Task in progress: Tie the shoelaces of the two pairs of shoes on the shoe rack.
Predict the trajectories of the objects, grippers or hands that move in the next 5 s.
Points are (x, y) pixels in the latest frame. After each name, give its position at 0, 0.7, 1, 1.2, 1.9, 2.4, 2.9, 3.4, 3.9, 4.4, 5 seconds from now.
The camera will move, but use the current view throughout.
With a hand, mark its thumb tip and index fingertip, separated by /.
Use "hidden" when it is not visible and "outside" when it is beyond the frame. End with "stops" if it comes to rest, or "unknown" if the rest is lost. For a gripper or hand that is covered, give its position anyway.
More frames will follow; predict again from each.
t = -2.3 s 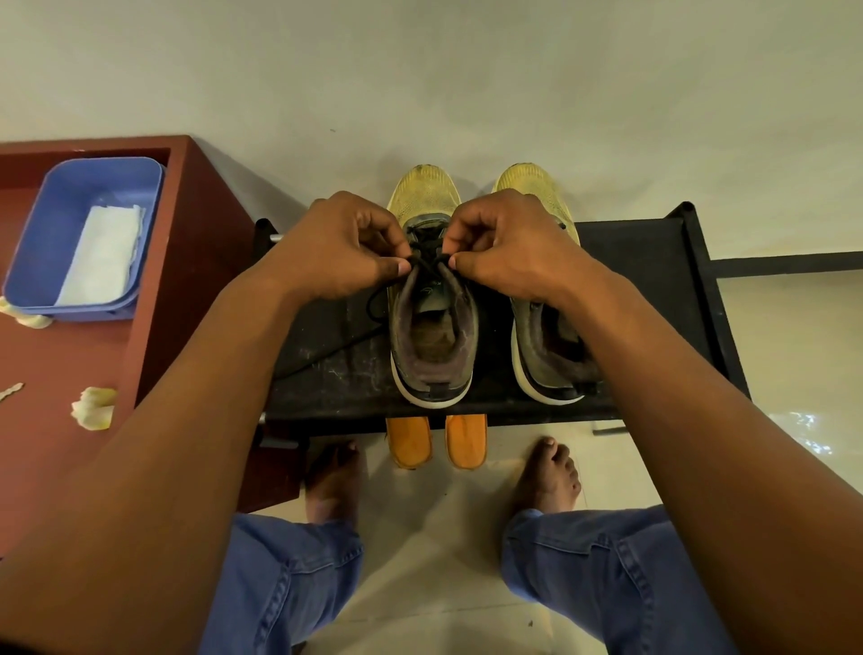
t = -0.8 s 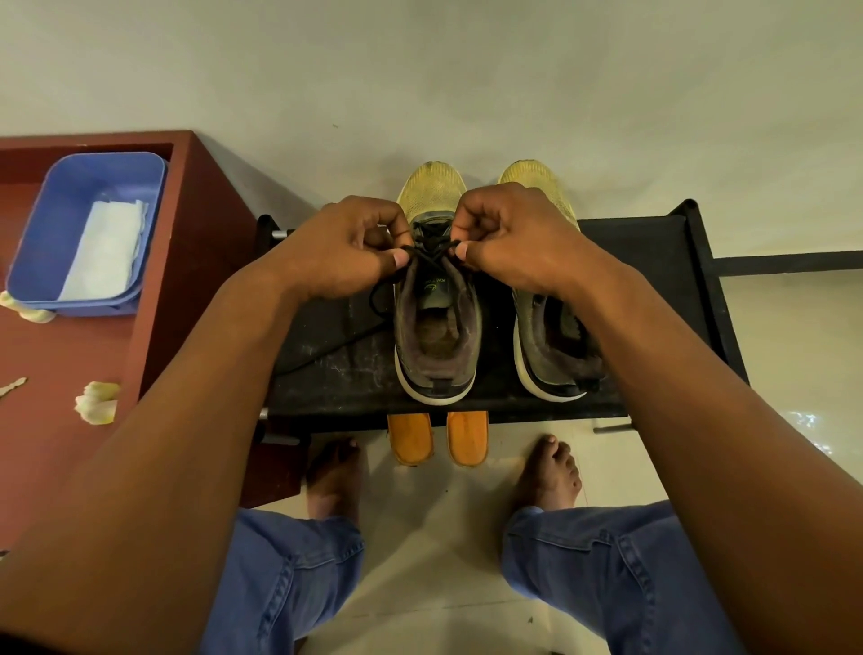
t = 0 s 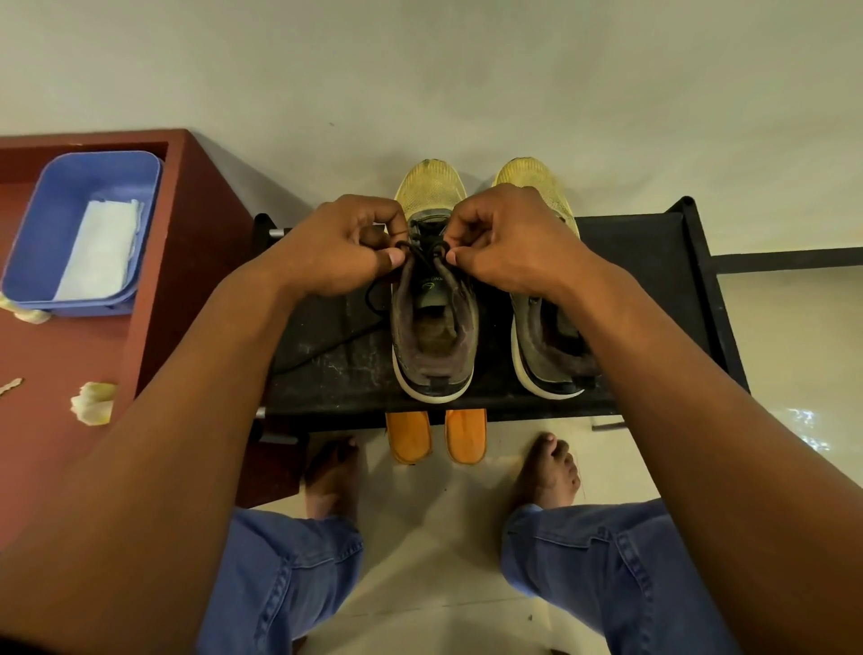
left hand: (395, 257)/(398, 258) (427, 300)/(403, 241) (411, 290)/(394, 252) (408, 292)/(393, 268) (394, 279)/(392, 282) (362, 284)/(369, 279) (382, 243)/(379, 259) (402, 240)/(404, 206) (389, 214)/(399, 156) (381, 198)/(401, 135) (401, 173)/(423, 127)
right hand: (453, 252)/(450, 250) (436, 302)/(459, 249) (462, 284)/(467, 256) (462, 288)/(462, 267) (481, 267)/(477, 275) (503, 263)/(495, 267) (470, 242)/(458, 241) (451, 243)/(441, 206) (437, 247)/(423, 161) (466, 198)/(446, 151) (429, 219)/(416, 186)

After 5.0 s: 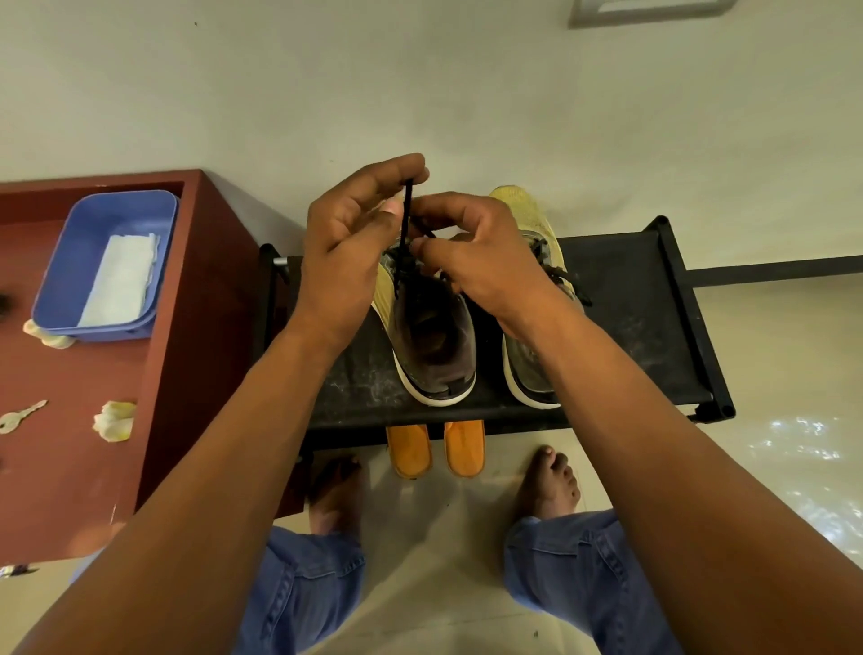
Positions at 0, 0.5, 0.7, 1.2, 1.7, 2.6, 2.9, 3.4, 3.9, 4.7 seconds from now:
left hand: (393, 207)/(412, 166) (422, 231)/(433, 189) (423, 244)/(427, 190) (410, 245)/(408, 234) (401, 235)/(398, 244) (391, 242)/(400, 247) (384, 256)/(391, 259) (373, 266)/(381, 272) (380, 267)/(388, 271) (359, 300)/(359, 301)
right hand: (419, 245)/(408, 216) (424, 244)/(413, 243) (420, 238)/(426, 222) (418, 260)/(414, 242) (426, 244)/(411, 234) (417, 239)/(423, 236) (476, 187)/(471, 231) (511, 223)/(511, 196) (461, 274)/(426, 241) (515, 259)/(498, 247)

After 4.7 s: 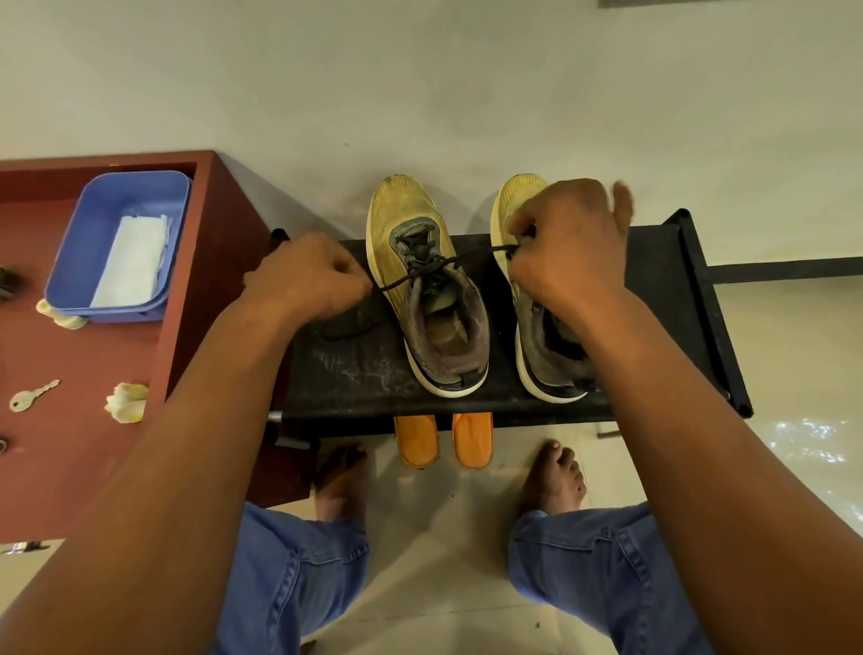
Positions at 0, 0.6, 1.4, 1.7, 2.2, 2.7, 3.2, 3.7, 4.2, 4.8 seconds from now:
left hand: (373, 288)/(373, 289) (405, 279)/(407, 283) (437, 306)/(385, 249) (430, 284)/(381, 232) (398, 272)/(386, 264) (430, 277)/(402, 272) (440, 294)/(407, 285) (412, 286)/(412, 278) (394, 289)/(393, 285) (390, 276)/(392, 281)
right hand: (533, 250)/(515, 237) (467, 252)/(463, 249) (438, 299)/(450, 238) (446, 285)/(472, 263) (468, 266)/(489, 284) (460, 276)/(492, 282) (444, 277)/(493, 274) (465, 270)/(473, 267) (493, 260)/(500, 262) (481, 258)/(495, 270)

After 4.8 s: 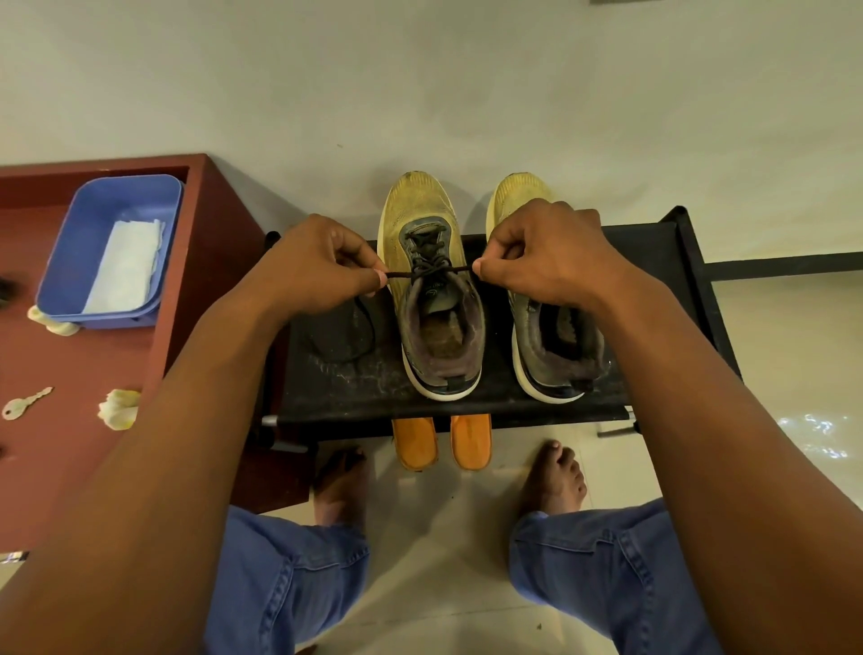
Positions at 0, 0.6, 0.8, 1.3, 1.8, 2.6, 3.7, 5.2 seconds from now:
left hand: (384, 278)/(386, 283) (419, 219)/(423, 224) (422, 220)/(423, 220) (416, 239)/(412, 208) (419, 241)/(403, 198) (424, 244)/(394, 181) (420, 253)/(416, 150) (432, 252)/(424, 232)
right hand: (476, 258)/(490, 270) (436, 216)/(434, 230) (435, 212)/(432, 227) (447, 235)/(436, 212) (441, 249)/(444, 199) (436, 242)/(449, 192) (421, 256)/(441, 249) (435, 239)/(435, 227)

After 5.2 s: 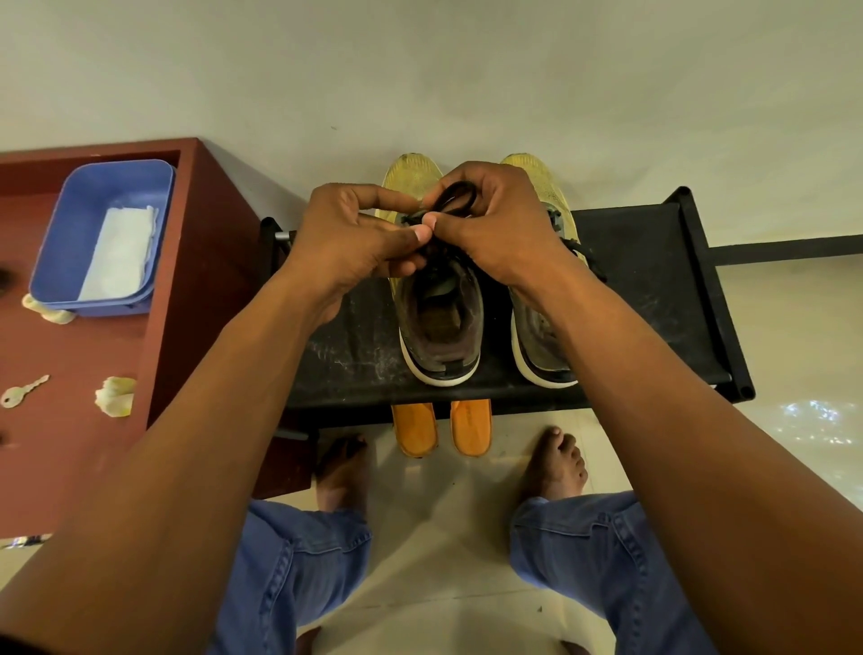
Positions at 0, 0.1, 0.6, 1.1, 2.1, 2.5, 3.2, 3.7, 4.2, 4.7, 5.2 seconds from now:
yellow and grey sneaker with black laces: (434, 271) (433, 272) (435, 271) (437, 270) (431, 269) (431, 270) (430, 270) (434, 272) (430, 271) (433, 282) (482, 283)
yellow and grey sneaker with black laces: (533, 308) (533, 308) (533, 308) (533, 308) (533, 308) (533, 308) (533, 308) (533, 308) (533, 308) (571, 299) (588, 302)
left hand: (428, 234)/(419, 214) (428, 233)/(424, 229) (433, 228)/(416, 226) (427, 227)/(417, 207) (395, 223)/(390, 226) (383, 233)/(381, 239) (362, 247)/(365, 247) (401, 223)/(398, 197) (486, 311)/(450, 316) (479, 368)/(461, 346) (501, 365)/(493, 364)
right hand: (431, 222)/(431, 208) (431, 222)/(432, 205) (433, 221)/(437, 214) (432, 223)/(440, 219) (451, 240)/(459, 238) (468, 233)/(477, 238) (477, 228)/(492, 233) (457, 236)/(468, 228) (526, 304)/(544, 277) (564, 376)/(566, 337) (563, 360)/(563, 343)

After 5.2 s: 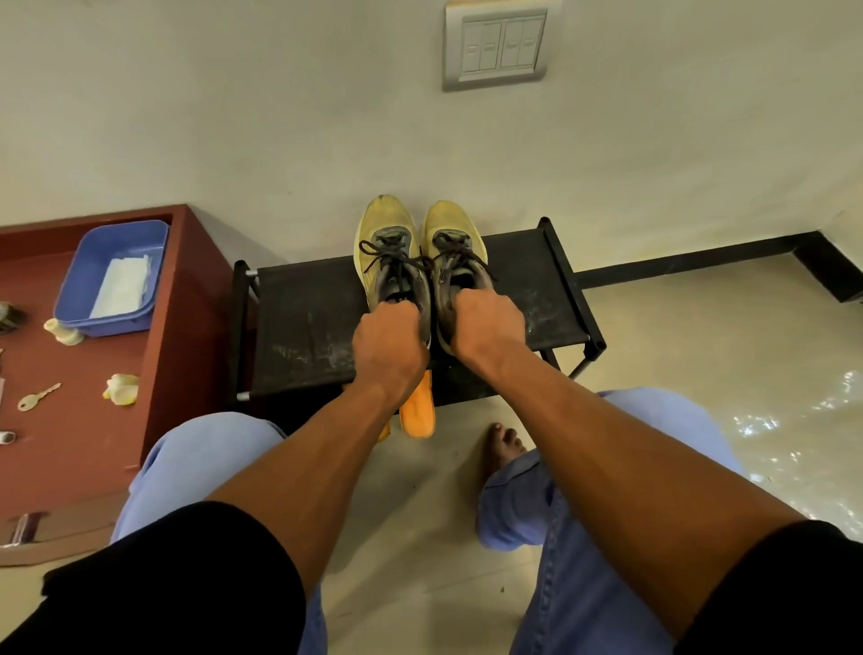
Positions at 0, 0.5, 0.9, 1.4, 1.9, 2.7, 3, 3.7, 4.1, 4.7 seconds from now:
yellow and grey sneaker with black laces: (394, 274) (454, 258) (483, 275) (484, 270) (485, 270) (474, 279) (474, 279) hidden hidden hidden
yellow and grey sneaker with black laces: (457, 273) (516, 252) (545, 253) (542, 262) (543, 265) (543, 264) (543, 264) hidden hidden hidden
left hand: (418, 335)/(412, 334) (487, 317)/(476, 314) (508, 329)/(500, 322) (509, 326)/(504, 319) (517, 324)/(506, 316) (461, 315)/(440, 301) (312, 334)/(282, 335) outside outside outside
right hand: (460, 326)/(460, 316) (518, 292)/(517, 285) (543, 292)/(549, 286) (540, 300)/(543, 291) (538, 313)/(542, 301) (473, 282)/(489, 272) (320, 295)/(341, 277) outside outside outside

